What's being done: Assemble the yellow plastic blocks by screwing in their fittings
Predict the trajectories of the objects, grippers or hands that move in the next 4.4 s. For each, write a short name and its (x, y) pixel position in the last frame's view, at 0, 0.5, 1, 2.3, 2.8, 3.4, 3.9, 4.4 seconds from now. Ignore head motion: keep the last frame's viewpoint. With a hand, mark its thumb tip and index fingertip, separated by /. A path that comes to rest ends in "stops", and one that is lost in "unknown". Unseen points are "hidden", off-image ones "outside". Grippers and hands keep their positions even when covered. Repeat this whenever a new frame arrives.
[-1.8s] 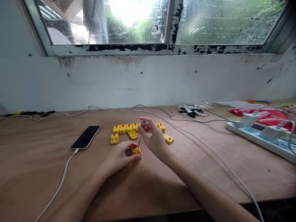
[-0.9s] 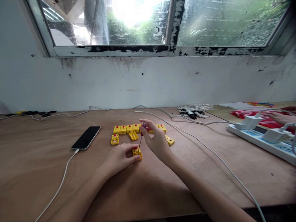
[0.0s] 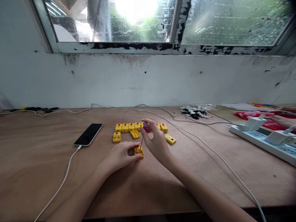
purple-handled screwdriver: (145, 131) (147, 130) (145, 132) (146, 131) (146, 131) (143, 139) (141, 138) (140, 135)
left hand: (142, 155)/(143, 145) (142, 156)/(142, 144) (141, 153)/(141, 145) (142, 155)/(141, 144) (142, 155)/(141, 144) (125, 137)/(125, 138) (125, 141)/(125, 140) (124, 141)/(125, 141)
right hand: (141, 128)/(141, 121) (144, 126)/(144, 121) (141, 129)/(146, 126) (145, 126)/(143, 120) (143, 127)/(142, 121) (143, 137)/(140, 137) (136, 137)/(139, 136) (133, 137)/(138, 135)

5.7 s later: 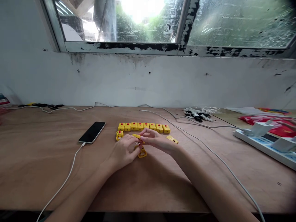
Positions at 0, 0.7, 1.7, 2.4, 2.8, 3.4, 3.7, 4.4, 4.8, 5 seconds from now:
purple-handled screwdriver: hidden hidden (147, 146) (149, 142) (149, 141) (152, 125) (143, 131) (144, 131) (151, 129) (149, 131)
yellow block base with red button: (142, 152) (141, 151) (141, 150) (141, 152) (142, 152) (130, 148) (130, 157) (132, 157) (137, 152) (137, 152)
yellow block cover: (137, 136) (140, 147) (141, 148) (142, 149) (142, 150) (132, 146) (133, 155) (133, 155) (138, 149) (139, 151)
left hand: (139, 146)/(140, 145) (141, 157)/(137, 148) (140, 154)/(139, 146) (143, 153)/(141, 145) (142, 153)/(140, 147) (131, 150)/(127, 146) (130, 159)/(128, 152) (132, 159)/(129, 152) (136, 153)/(135, 143) (136, 148)/(136, 143)
right hand: (140, 138)/(141, 138) (140, 157)/(135, 144) (140, 158)/(139, 145) (143, 150)/(141, 147) (144, 145)/(142, 141) (150, 123)/(152, 123) (144, 128)/(147, 127) (143, 130)/(147, 127) (150, 127)/(153, 120) (148, 129)/(151, 121)

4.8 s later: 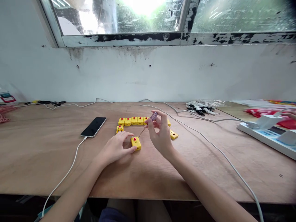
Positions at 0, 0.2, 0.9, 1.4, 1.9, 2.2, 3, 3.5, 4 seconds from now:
purple-handled screwdriver: (148, 122) (147, 124) (144, 126) (142, 127) (142, 127) (141, 127) (141, 127) (143, 120) (140, 119)
yellow block base with red button: (136, 145) (136, 145) (136, 146) (136, 146) (136, 146) (136, 146) (136, 145) (142, 140) (142, 139)
yellow block cover: (136, 142) (136, 143) (136, 143) (136, 144) (136, 144) (136, 143) (136, 143) (142, 138) (142, 137)
left hand: (136, 146)/(134, 137) (135, 141)/(135, 136) (136, 141)/(136, 142) (136, 141)/(137, 142) (134, 141)/(136, 141) (134, 142)/(136, 142) (139, 147)/(138, 139) (145, 142)/(143, 136) (145, 142)/(143, 138)
right hand: (148, 120)/(151, 113) (146, 122)/(149, 115) (143, 126)/(145, 117) (140, 127)/(142, 118) (140, 128)/(141, 117) (139, 130)/(140, 119) (143, 123)/(140, 117) (140, 114)/(141, 113) (140, 117)/(136, 111)

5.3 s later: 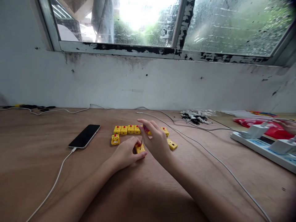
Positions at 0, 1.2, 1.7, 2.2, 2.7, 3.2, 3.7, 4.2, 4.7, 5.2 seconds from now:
purple-handled screwdriver: (144, 131) (145, 131) (145, 129) (144, 130) (143, 129) (144, 130) (157, 123) (142, 128) (151, 125) (153, 126)
yellow block base with red button: (141, 150) (140, 151) (140, 150) (140, 151) (140, 150) (140, 150) (140, 151) (147, 163) (144, 155) (141, 157)
yellow block cover: (141, 148) (140, 148) (139, 148) (140, 149) (140, 149) (140, 149) (140, 149) (146, 160) (143, 153) (140, 154)
left hand: (146, 153)/(142, 147) (146, 152)/(140, 148) (146, 153)/(140, 148) (146, 153)/(140, 147) (147, 153)/(140, 148) (146, 153)/(141, 148) (147, 154)/(142, 149) (153, 170)/(149, 159) (149, 161)/(146, 152) (135, 139)/(136, 139)
right hand: (142, 126)/(136, 121) (142, 127)/(141, 121) (143, 126)/(141, 120) (144, 126)/(139, 118) (141, 127)/(140, 119) (140, 128)/(141, 125) (155, 118)/(160, 119) (137, 129)/(142, 128) (149, 121)/(153, 121) (151, 120)/(153, 118)

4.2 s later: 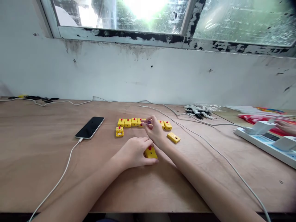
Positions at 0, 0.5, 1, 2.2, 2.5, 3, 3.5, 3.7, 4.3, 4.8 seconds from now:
purple-handled screwdriver: (146, 121) (156, 119) (159, 119) (162, 121) (163, 120) (160, 135) (143, 132) (140, 135) (141, 135) (144, 129)
yellow block base with red button: (151, 154) (148, 147) (145, 148) stops
yellow block cover: (151, 152) (148, 145) (145, 146) stops
yellow block base with red button: (119, 132) (119, 132) (119, 132) hidden hidden (124, 133) (131, 141) (130, 141) (133, 142) (134, 141)
yellow block cover: (173, 138) (173, 138) (173, 138) (173, 138) (173, 138) (154, 138) (134, 134) (131, 137) (133, 138) (134, 138)
left hand: (157, 161)/(153, 151) (153, 152)/(150, 144) (139, 132)/(140, 132) (133, 132)/(135, 131) (132, 130)/(133, 128) (121, 126)/(122, 123) (126, 127)/(128, 124) (125, 125)/(127, 123) (131, 131)/(134, 127) (131, 130)/(134, 123)
right hand: (142, 122)/(146, 122) (154, 115)/(158, 114) (157, 114)/(159, 112) (162, 111)/(165, 113) (160, 121)/(158, 118) (156, 145)/(153, 135) (135, 141)/(135, 131) (133, 144)/(132, 133) (134, 140)/(134, 137) (140, 132)/(137, 130)

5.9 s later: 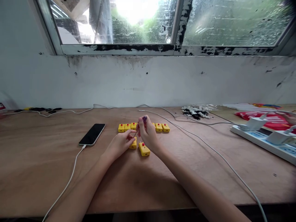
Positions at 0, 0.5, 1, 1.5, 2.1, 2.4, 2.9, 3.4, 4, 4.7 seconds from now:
purple-handled screwdriver: (141, 124) (140, 125) (139, 125) (138, 126) (138, 123) (134, 124) (136, 124) (138, 125) (135, 126) (133, 126)
left hand: (135, 139)/(137, 134) (134, 140)/(136, 135) (133, 139)/(137, 136) (133, 141)/(136, 137) (138, 147)/(135, 140) (138, 148)/(135, 141) stops
right hand: (139, 118)/(140, 125) (136, 120)/(138, 125) (135, 120)/(136, 123) (134, 121)/(134, 120) (134, 121)/(134, 114) (134, 122)/(128, 115) (134, 121)/(130, 115) (136, 121)/(132, 117) (135, 122)/(129, 115) (130, 125)/(127, 119)

